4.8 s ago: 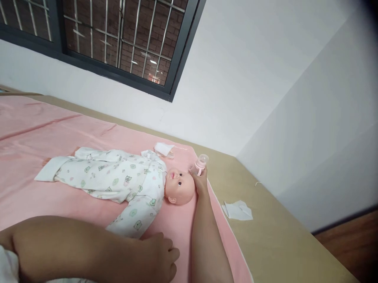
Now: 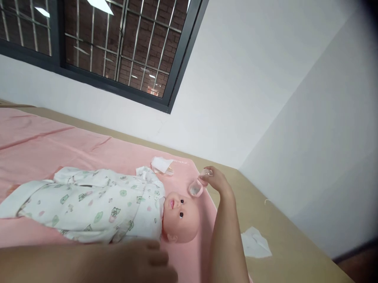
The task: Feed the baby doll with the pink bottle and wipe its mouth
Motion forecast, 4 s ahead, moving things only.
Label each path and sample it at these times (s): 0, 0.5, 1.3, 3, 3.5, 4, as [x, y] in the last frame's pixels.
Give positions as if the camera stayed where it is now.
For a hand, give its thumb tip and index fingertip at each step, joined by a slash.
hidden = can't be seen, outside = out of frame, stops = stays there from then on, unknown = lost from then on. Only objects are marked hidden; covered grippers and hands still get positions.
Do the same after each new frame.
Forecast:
pink baby bottle with handles: [198, 186] [154, 170] [136, 176] [111, 153] hidden hidden
clear bottle cap: [206, 175] [176, 160] [151, 166] [193, 182] stops
right hand: [202, 176]/[204, 170] [167, 165]/[173, 152] [138, 173]/[146, 156] [193, 184]/[195, 176] [192, 184]/[196, 176] [191, 181]/[198, 174]

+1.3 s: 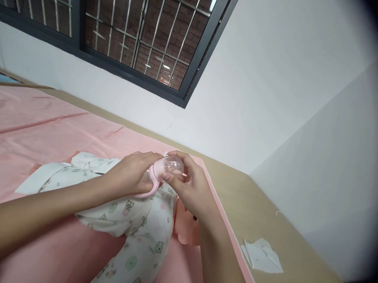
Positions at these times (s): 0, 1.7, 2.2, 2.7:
pink baby bottle with handles: [154, 174] [125, 144] hidden hidden
clear bottle cap: [174, 167] [204, 183] stops
left hand: [155, 177]/[162, 170] [127, 153]/[126, 139] unknown
right hand: [159, 173]/[166, 155] [203, 185]/[206, 177] [202, 185]/[206, 177] [201, 182]/[208, 176]

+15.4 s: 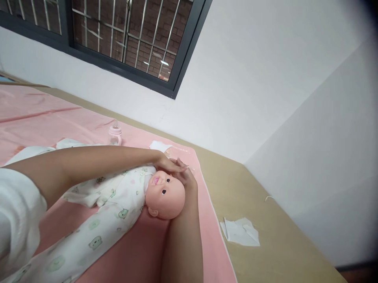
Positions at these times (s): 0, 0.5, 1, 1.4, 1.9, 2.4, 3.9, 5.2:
white tissue: [159, 146] [159, 146] [159, 146] [172, 158] [153, 152] [115, 191] [148, 194] [153, 183]
left hand: [190, 172]/[177, 185] [141, 145]/[128, 156] [91, 172]/[88, 180] [91, 179]/[87, 187] [91, 170]/[101, 167] [99, 194]/[100, 189] [149, 178]/[147, 182] [149, 169]/[151, 174]
right hand: [176, 156]/[169, 160] [171, 157]/[167, 154] [168, 159]/[165, 154] [179, 146]/[180, 149] [149, 143]/[154, 139] [108, 171]/[96, 162] [172, 164]/[173, 161] [173, 162]/[173, 161]

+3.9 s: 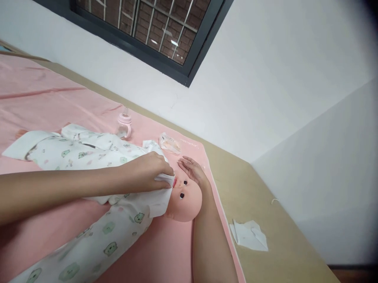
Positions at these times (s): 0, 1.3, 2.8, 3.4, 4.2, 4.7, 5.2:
white tissue: [162, 194] [167, 183] [167, 188] [161, 188] [161, 186] [162, 184] [166, 183]
left hand: [166, 180]/[163, 184] [165, 170]/[168, 175] [154, 171]/[172, 183] [154, 172]/[169, 187] [158, 170]/[167, 181] [157, 170]/[166, 178] [161, 171]/[170, 176]

